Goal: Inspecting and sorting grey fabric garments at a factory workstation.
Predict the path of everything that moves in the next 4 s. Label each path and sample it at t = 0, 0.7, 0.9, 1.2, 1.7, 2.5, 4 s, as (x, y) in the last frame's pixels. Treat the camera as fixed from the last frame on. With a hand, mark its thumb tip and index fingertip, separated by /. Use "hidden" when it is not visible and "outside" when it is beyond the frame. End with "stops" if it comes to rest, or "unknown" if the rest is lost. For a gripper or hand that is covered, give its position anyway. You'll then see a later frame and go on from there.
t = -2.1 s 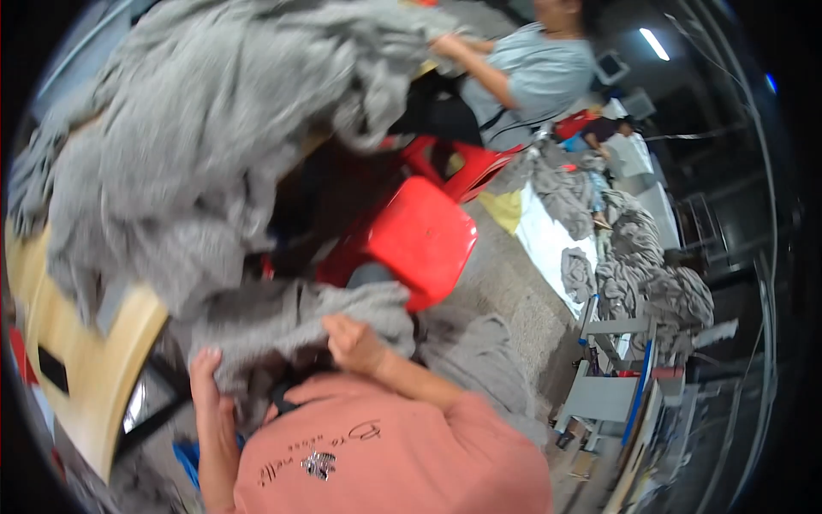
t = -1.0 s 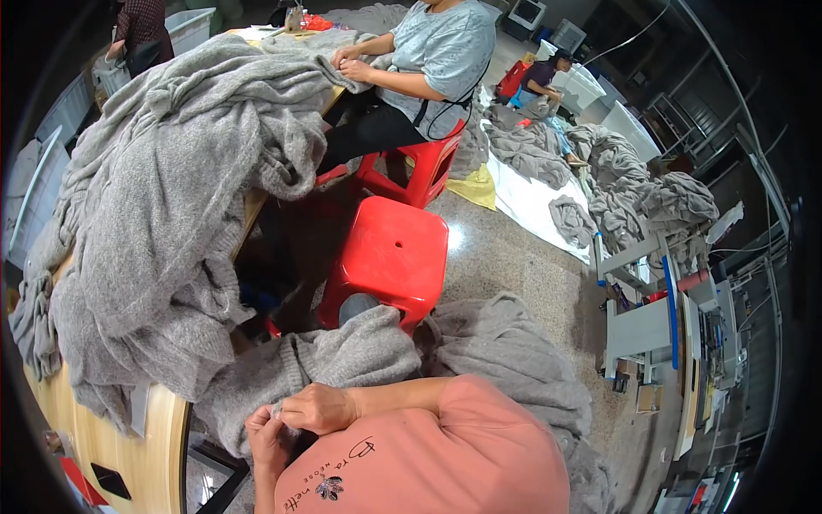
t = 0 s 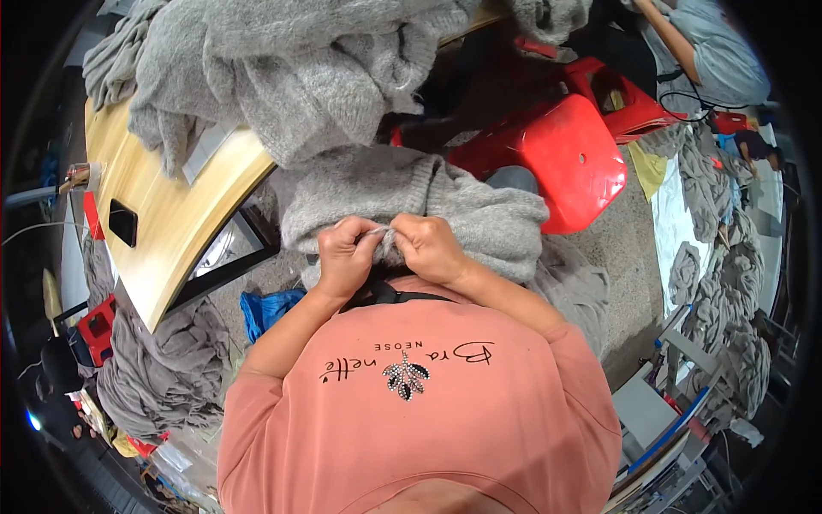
grey knit sweater: (411, 206) (451, 226) (520, 250) (681, 350) (601, 419) hidden hidden
left hand: (377, 232)/(376, 231) (429, 204)/(424, 176) (421, 197)/(415, 195) (694, 284)/(697, 278) (572, 346)/(579, 347) (315, 173)/(308, 166) (270, 66)/(229, 44)
right hand: (393, 237)/(398, 237) (430, 296)/(431, 288) (425, 298)/(430, 285) (387, 233)/(403, 183) (499, 279)/(506, 273) (460, 253)/(462, 237) (502, 179)/(501, 170)

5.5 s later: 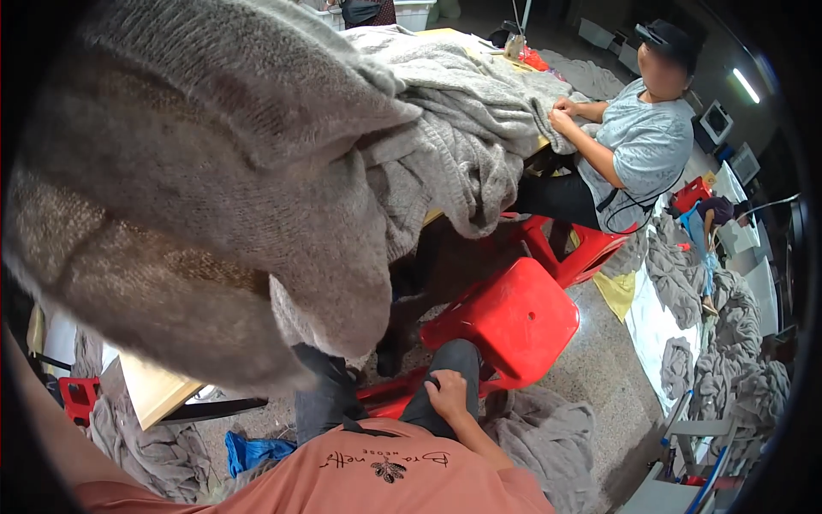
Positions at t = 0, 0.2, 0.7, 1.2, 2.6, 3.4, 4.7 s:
grey knit sweater: (244, 180) (220, 213) (284, 244) (290, 265) (346, 337) (383, 297) (467, 422)
left hand: (287, 244)/(283, 234) (237, 299)/(232, 284) (253, 373)/(247, 363) (270, 413)/(263, 402) (338, 432)/(363, 400) (427, 458)/(440, 447) (398, 409)/(413, 378)
right hand: (427, 385)/(433, 374) (393, 383)/(397, 369) (376, 402)/(378, 390) (359, 325)/(362, 293) (457, 416)/(454, 411) (413, 364)/(405, 348) (451, 483)/(444, 433)

